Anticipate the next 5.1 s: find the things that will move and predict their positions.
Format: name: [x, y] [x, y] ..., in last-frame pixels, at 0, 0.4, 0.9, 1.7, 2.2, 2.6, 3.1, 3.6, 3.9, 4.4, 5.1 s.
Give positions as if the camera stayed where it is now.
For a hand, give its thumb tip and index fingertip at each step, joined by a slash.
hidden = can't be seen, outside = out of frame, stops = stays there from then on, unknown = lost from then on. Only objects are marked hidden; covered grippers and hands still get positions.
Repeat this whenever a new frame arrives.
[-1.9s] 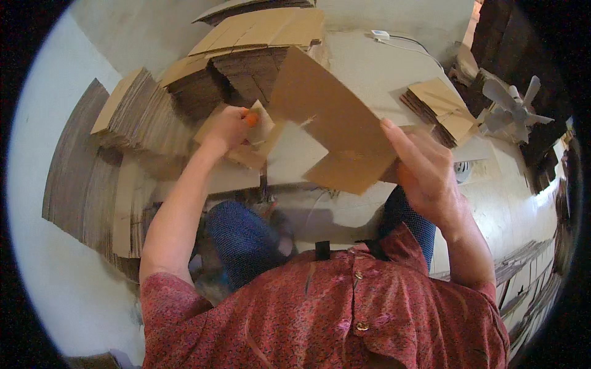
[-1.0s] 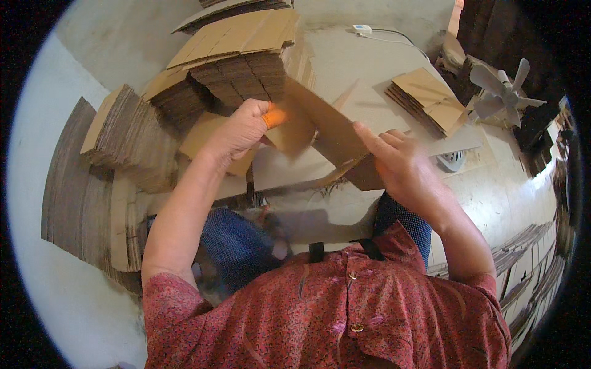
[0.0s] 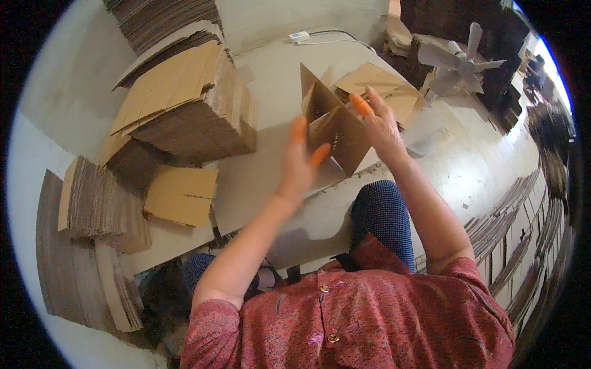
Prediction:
slotted cardboard divider: [332, 120] [344, 111] [385, 79] [388, 88] [386, 94] stops
large slotted cardboard sheet: hidden hidden hidden [167, 81] [157, 87] [154, 81] [271, 138] [288, 167] [268, 150] [273, 143] [265, 125]
small slotted cardboard piece: hidden hidden hidden hidden [180, 194] [180, 194] [180, 194] [179, 187] [181, 186] [178, 177] [235, 216]
left hand: [329, 149]/[302, 117] [362, 169]/[349, 129] [316, 191]/[318, 178] [193, 130]/[172, 105] [163, 116]/[156, 95] [147, 103]/[149, 95] [257, 233]/[245, 201] [191, 214]/[184, 196] [195, 202]/[190, 193] [172, 177]/[173, 174] [229, 177]/[233, 183]
right hand: [353, 99]/[360, 90] [356, 122]/[352, 113] [383, 103]/[377, 92] [379, 120]/[379, 101] [322, 189]/[318, 176] [310, 198]/[306, 188] [323, 168]/[318, 161] [325, 199]/[322, 188] [311, 196]/[309, 181] [315, 189]/[312, 179] [308, 184]/[306, 166]

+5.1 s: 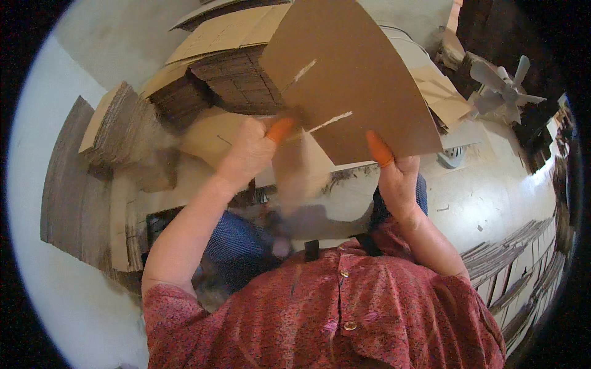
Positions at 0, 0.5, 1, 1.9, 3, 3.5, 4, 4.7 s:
large slotted cardboard sheet: [349, 78] [384, 84] [373, 97] [350, 108] [347, 120] [312, 107] [340, 93] [345, 108]
small slotted cardboard piece: [291, 161] [326, 146] [344, 151] [352, 132] [347, 151] [340, 169] [355, 162] [352, 160]
small slotted cardboard piece: hidden hidden hidden [229, 130] [216, 138] [241, 117] [287, 124] [309, 127]
left hand: [293, 123]/[291, 132] [326, 136]/[320, 138] [343, 147]/[339, 146] [347, 139]/[344, 132] [224, 168]/[209, 149] [247, 123]/[243, 130] [283, 133]/[278, 136] [298, 136]/[294, 144]
right hand: [370, 143]/[373, 126] [405, 135]/[406, 120] [392, 148]/[392, 131] [371, 154]/[371, 143] [383, 123]/[373, 103] [401, 159]/[382, 115] [415, 150]/[401, 102] [401, 142]/[381, 106]

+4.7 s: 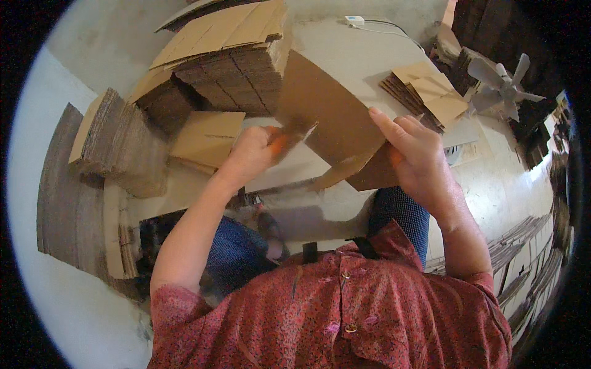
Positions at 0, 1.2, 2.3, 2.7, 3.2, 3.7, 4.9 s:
large slotted cardboard sheet: [334, 118] [301, 127] [440, 49] [430, 90] [432, 94] stops
small slotted cardboard piece: [344, 171] [311, 153] hidden hidden hidden hidden hidden
small slotted cardboard piece: [295, 137] [277, 122] hidden hidden hidden hidden hidden
large slotted cardboard sheet: hidden hidden hidden hidden [223, 27] [216, 31] [315, 131]
left hand: [287, 141]/[283, 149] [290, 148]/[275, 111] [326, 204]/[327, 191] [329, 211]/[331, 203] [244, 70]/[220, 39] [208, 54]/[212, 45] [209, 145]/[206, 150]
right hand: [396, 150]/[376, 112] [333, 131]/[310, 111] [448, 83]/[442, 60] [424, 125]/[422, 105] [393, 131]/[400, 107] [355, 181]/[355, 167] [355, 175]/[355, 169]

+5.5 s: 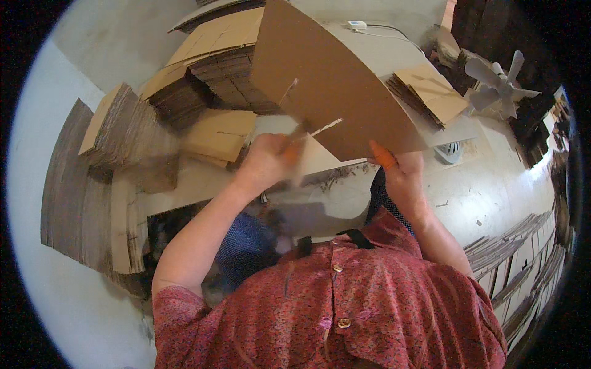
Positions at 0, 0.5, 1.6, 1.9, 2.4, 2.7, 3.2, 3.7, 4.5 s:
large slotted cardboard sheet: [328, 88] [329, 107] [307, 123] [302, 106] [321, 119] [327, 127] [350, 113] [376, 111] [440, 63]
small slotted cardboard piece: [297, 152] [323, 149] [320, 152] [316, 149] [325, 156] [325, 150] hidden hidden hidden
small slotted cardboard piece: [220, 134] [220, 134] [223, 125] [253, 117] [282, 130] [304, 123] hidden hidden hidden
left hand: [295, 147]/[291, 154] [310, 154]/[306, 153] [220, 134]/[216, 139] [243, 130]/[238, 138] [282, 129]/[280, 133] [295, 126]/[292, 111] [351, 152]/[346, 124] [376, 163]/[373, 125] [343, 200]/[346, 191]
right hand: [373, 148]/[373, 136] [382, 149]/[386, 154] [354, 139]/[340, 118] [381, 148]/[359, 105] [373, 154]/[355, 121] [354, 140]/[338, 114] [359, 102]/[379, 91] [379, 110]/[376, 112] [429, 78]/[426, 64]

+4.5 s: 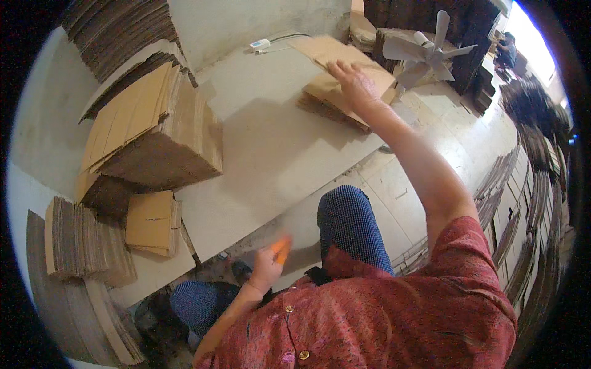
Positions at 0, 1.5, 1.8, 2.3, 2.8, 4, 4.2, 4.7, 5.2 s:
large slotted cardboard sheet: [346, 66] [351, 93] stops
large slotted cardboard sheet: hidden [116, 116] [111, 125] [115, 116] [113, 115] [268, 203] [263, 208] [251, 205] [231, 178]
small slotted cardboard piece: hidden [149, 223] [149, 223] [149, 223] [149, 223] [149, 219] [150, 222] [153, 218] [240, 240]
left hand: [287, 248]/[288, 237] [131, 135]/[127, 120] [134, 144]/[117, 118] [113, 145]/[113, 137] [103, 146]/[107, 142] [179, 228]/[154, 220] [176, 228]/[164, 225] [154, 224]/[153, 227] [223, 223]/[220, 225]
right hand: [342, 85]/[334, 70] [283, 219]/[279, 209] [274, 224]/[271, 214] [278, 239]/[274, 230] [277, 242]/[272, 233] [299, 229]/[295, 222] [295, 230]/[298, 225] [303, 249]/[299, 233] [295, 216]/[297, 212]

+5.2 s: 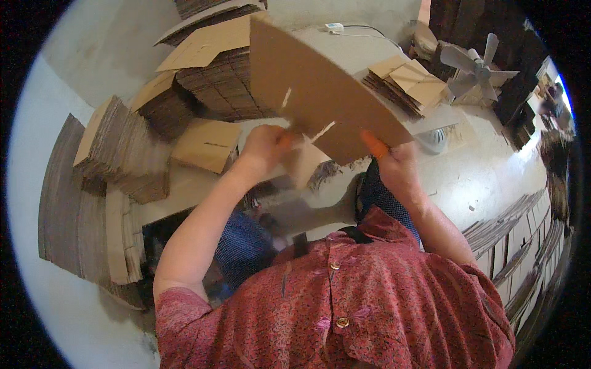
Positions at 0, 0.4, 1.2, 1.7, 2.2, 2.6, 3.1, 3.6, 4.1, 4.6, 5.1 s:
large slotted cardboard sheet: [319, 97] [307, 129] [323, 127] [314, 116] [283, 116] [297, 104] [313, 119] [344, 98] [342, 91] [357, 89] [370, 92]
small slotted cardboard piece: [305, 157] [322, 134] [331, 136] [322, 140] [315, 164] [320, 156] [333, 152] [342, 114] [339, 105] hidden hidden
small slotted cardboard piece: [206, 145] [206, 145] [204, 143] [207, 142] [219, 136] [249, 133] [284, 129] [318, 85] [319, 78] hidden hidden
large slotted cardboard sheet: [205, 46] [205, 46] [205, 46] [205, 46] [205, 46] [205, 46] [205, 46] [205, 46] [211, 46] [217, 46] [217, 46]
left hand: [292, 140]/[286, 145] [314, 144]/[309, 142] [220, 157]/[211, 157] [214, 157]/[208, 158] [219, 135]/[220, 139] [254, 135]/[252, 134] [283, 122]/[283, 126] [221, 72]/[203, 47] [212, 72]/[206, 46] [347, 103]/[342, 93] [368, 132]/[360, 108]
right hand: [362, 139]/[363, 139] [346, 156]/[352, 158] [352, 150]/[356, 146] [338, 122]/[323, 93] [364, 149]/[343, 119] [368, 143]/[351, 109] [365, 146]/[346, 115] [367, 97]/[352, 80] [358, 90]/[356, 61] [358, 99]/[357, 89] [380, 116]/[379, 108]

